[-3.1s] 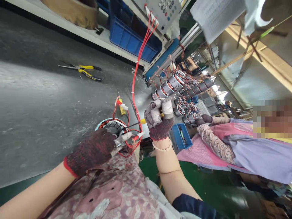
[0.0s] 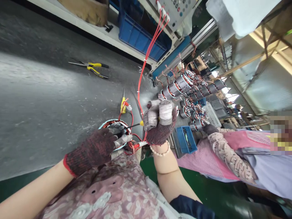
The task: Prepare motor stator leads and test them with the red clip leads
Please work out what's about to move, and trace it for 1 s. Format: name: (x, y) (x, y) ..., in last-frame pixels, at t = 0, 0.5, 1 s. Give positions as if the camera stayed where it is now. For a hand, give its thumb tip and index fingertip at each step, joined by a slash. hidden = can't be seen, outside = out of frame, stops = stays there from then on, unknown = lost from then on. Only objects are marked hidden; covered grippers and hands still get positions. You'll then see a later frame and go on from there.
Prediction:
left hand: (116, 147)/(132, 139) (111, 149)/(125, 148) (110, 143)/(126, 139)
right hand: (161, 101)/(153, 111) (131, 99)/(131, 116) (176, 91)/(158, 101)

